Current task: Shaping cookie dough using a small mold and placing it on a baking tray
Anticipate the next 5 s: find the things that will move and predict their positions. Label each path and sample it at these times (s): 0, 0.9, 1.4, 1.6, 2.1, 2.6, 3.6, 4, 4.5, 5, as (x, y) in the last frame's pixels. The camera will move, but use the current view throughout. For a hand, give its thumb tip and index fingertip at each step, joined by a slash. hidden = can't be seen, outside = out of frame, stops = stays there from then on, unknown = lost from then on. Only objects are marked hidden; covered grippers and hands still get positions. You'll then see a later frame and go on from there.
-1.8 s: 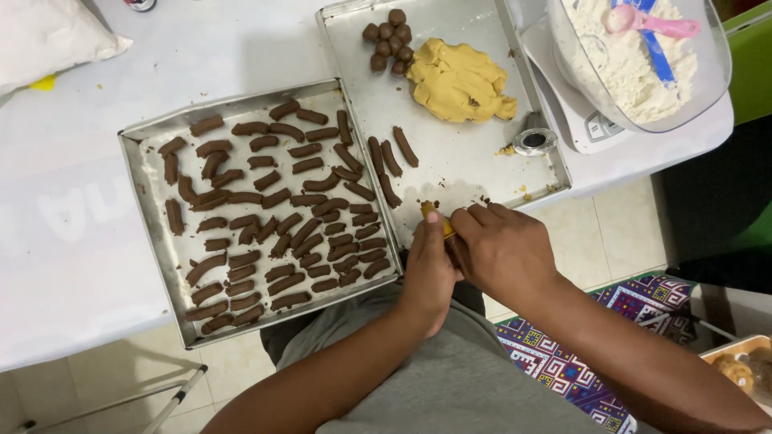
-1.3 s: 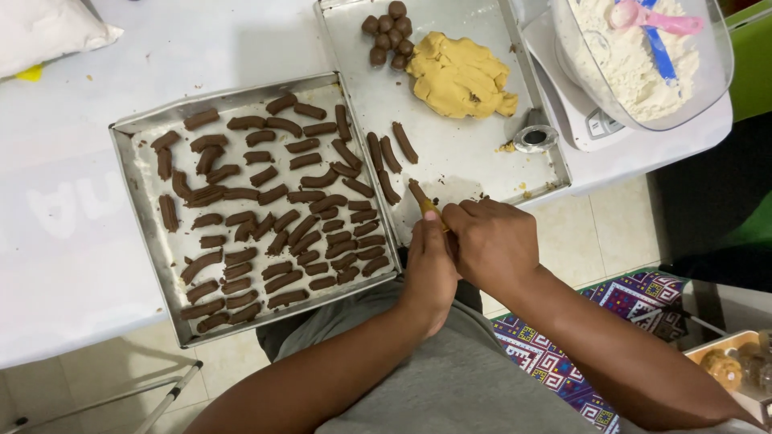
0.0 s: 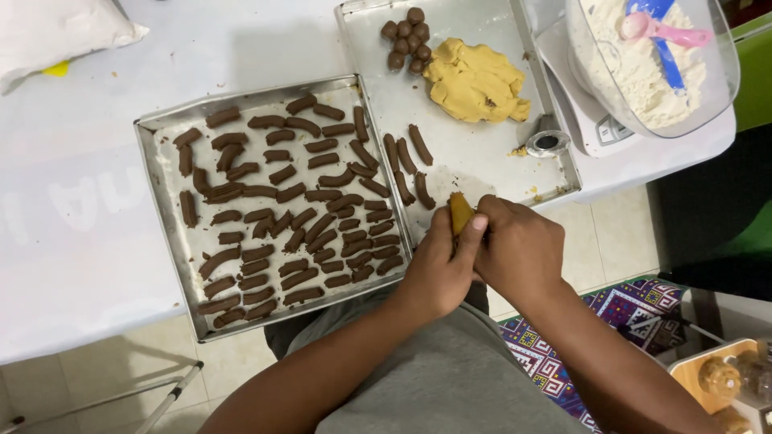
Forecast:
yellow cone nozzle mold: (460, 213) (378, 185) (332, 199) (327, 201) (338, 190) (385, 170) (429, 184) (441, 192) (447, 197) (465, 206)
brown dough piece: hidden hidden hidden hidden hidden (414, 176) hidden hidden hidden (465, 189)
left hand: (478, 215)/(465, 216) (391, 192)/(391, 177) (348, 205)/(352, 189) (345, 207)/(349, 199) (315, 174)/(382, 195) (355, 151)/(414, 167) (422, 173)/(451, 181) (442, 181)/(465, 189) (461, 197)/(466, 207) (474, 209)/(477, 220)
right hand: (477, 220)/(485, 228) (491, 171)/(483, 167) (422, 84)/(416, 69) (405, 76)/(392, 54) (395, 58)/(392, 44) (422, 183)/(428, 146) (434, 196)/(440, 179) (455, 198)/(458, 185) (469, 221)/(472, 209) (486, 220)/(490, 222)

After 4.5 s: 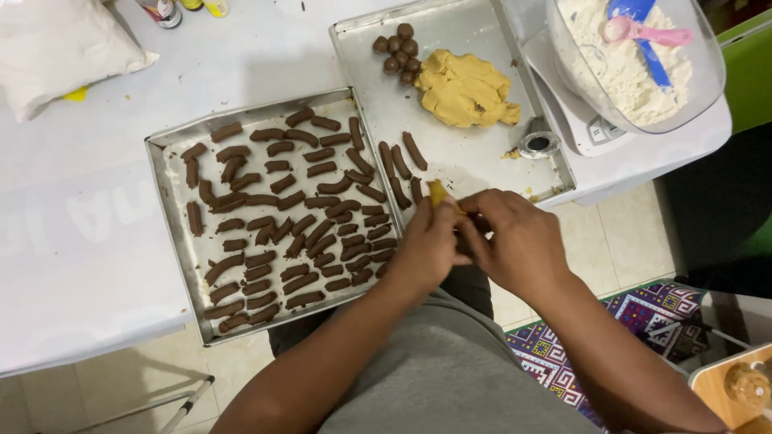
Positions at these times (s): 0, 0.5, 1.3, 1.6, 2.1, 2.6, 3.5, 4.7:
yellow cone nozzle mold: (440, 198) (459, 207) hidden hidden (424, 193) (450, 213) (439, 201) (451, 235)
left hand: (453, 197)/(460, 208) (467, 208)/(473, 220) (460, 195)/(500, 205) (460, 194)/(493, 213) (432, 205)/(430, 191) (463, 226)/(451, 196) (449, 218)/(427, 186) (458, 246)/(465, 243)
right hand: (463, 220)/(465, 208) (481, 220)/(485, 222) (481, 207)/(484, 206) (484, 215)/(488, 207) (514, 172)/(499, 173) (487, 193)/(485, 187) (482, 188)/(475, 167) (475, 224)/(466, 210)

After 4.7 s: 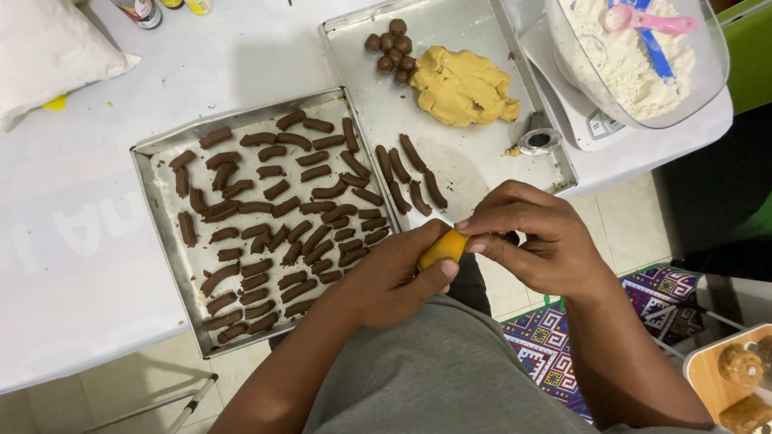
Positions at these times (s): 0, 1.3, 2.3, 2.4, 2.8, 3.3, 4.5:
yellow cone nozzle mold: (444, 248) (402, 213) (346, 185) (346, 185) (362, 195) (362, 192) (358, 190)
left hand: (451, 261)/(458, 256) (389, 206)/(420, 235) (325, 178)/(363, 200) (323, 179)/(364, 200) (340, 188)/(387, 193) (365, 187)/(371, 192) (345, 178)/(364, 177)
right hand: (467, 239)/(458, 226) (460, 213)/(463, 196) (488, 164)/(484, 175) (494, 156)/(484, 179) (474, 181)/(469, 177) (463, 178)/(455, 166) (482, 180)/(472, 163)

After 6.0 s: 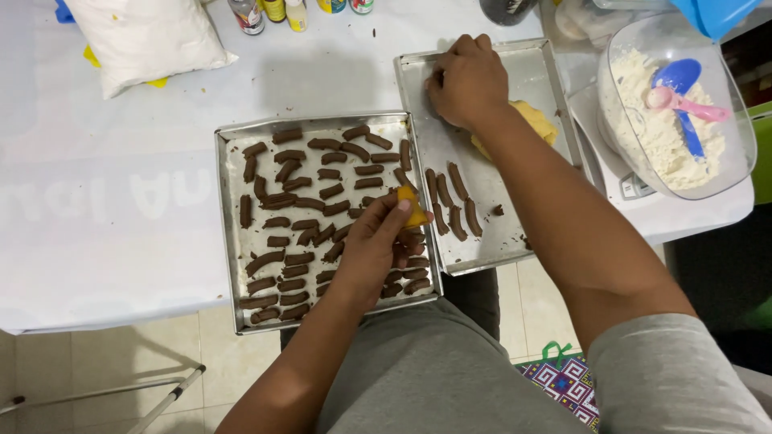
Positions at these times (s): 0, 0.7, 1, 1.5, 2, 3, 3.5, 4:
yellow cone nozzle mold: (411, 207) (441, 213) (456, 223) (453, 192) (467, 200) (462, 194) (419, 175) (371, 155)
brown dough piece: hidden hidden (514, 205) (513, 245) (483, 242) (504, 222) (554, 207) (557, 196)
left hand: (406, 204)/(414, 199) (457, 220)/(443, 191) (470, 234)/(460, 206) (442, 186)/(450, 186) (463, 192)/(465, 192) (457, 188)/(460, 177) (410, 169)/(419, 162) (343, 152)/(361, 144)
right hand: (430, 79)/(437, 72) (458, 216)/(461, 194) (484, 205)/(483, 199) (481, 240)/(469, 211) (447, 243)/(438, 215) (474, 217)/(470, 209) (521, 202)/(525, 196) (543, 205)/(545, 186)

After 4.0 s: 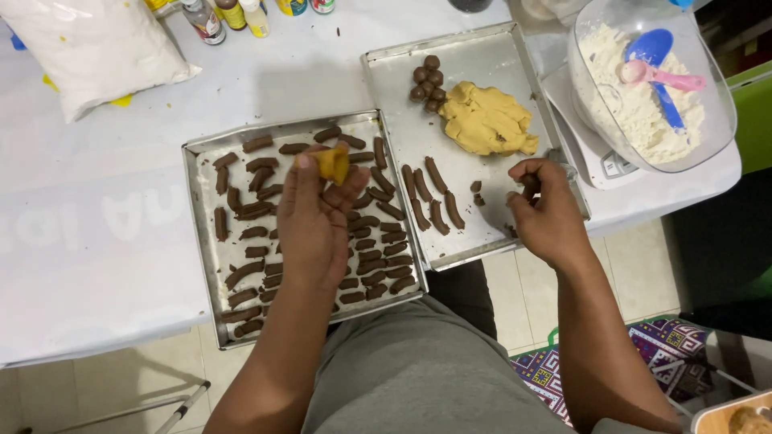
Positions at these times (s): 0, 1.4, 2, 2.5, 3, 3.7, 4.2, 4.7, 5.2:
yellow cone nozzle mold: (330, 163) (432, 200) (456, 201) (454, 204) (472, 208) (457, 213) (461, 236) (479, 243) (491, 243)
left hand: (300, 163)/(320, 152) (424, 191)/(443, 190) (443, 230)/(432, 196) outside outside/(576, 58) (445, 339)/(421, 325) (423, 306)/(420, 309) (457, 320)/(451, 317) (495, 301)/(473, 248)
right hand: (517, 195)/(517, 175) (450, 214)/(460, 210) (468, 213)/(477, 209) (463, 213)/(475, 215) (479, 218)/(490, 227) (466, 225)/(474, 226) (470, 246)/(474, 252) (497, 249)/(492, 253) (500, 250)/(514, 251)

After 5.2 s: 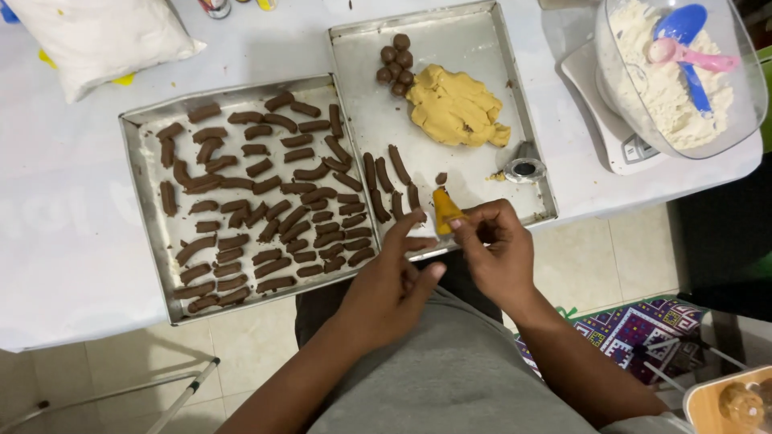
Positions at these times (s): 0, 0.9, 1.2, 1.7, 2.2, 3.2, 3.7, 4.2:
yellow cone nozzle mold: (445, 212) (442, 214) (443, 217) (440, 213) (437, 215) (470, 223) (518, 237) (537, 224)
brown dough piece: hidden hidden hidden (426, 191) (423, 193) (445, 207) (471, 214) hidden
left hand: (436, 271)/(417, 216) (441, 223)/(454, 232) (443, 221)/(460, 238) (438, 215)/(459, 231) (440, 217)/(462, 231) (429, 213)/(445, 185) (466, 216)/(475, 204) (476, 211)/(489, 187)
right hand: (455, 219)/(470, 221) (460, 227)/(463, 230) (462, 230)/(466, 233) (448, 220)/(464, 225) (450, 224)/(462, 221) (480, 227)/(491, 216) (504, 228)/(521, 222) (525, 209)/(514, 209)

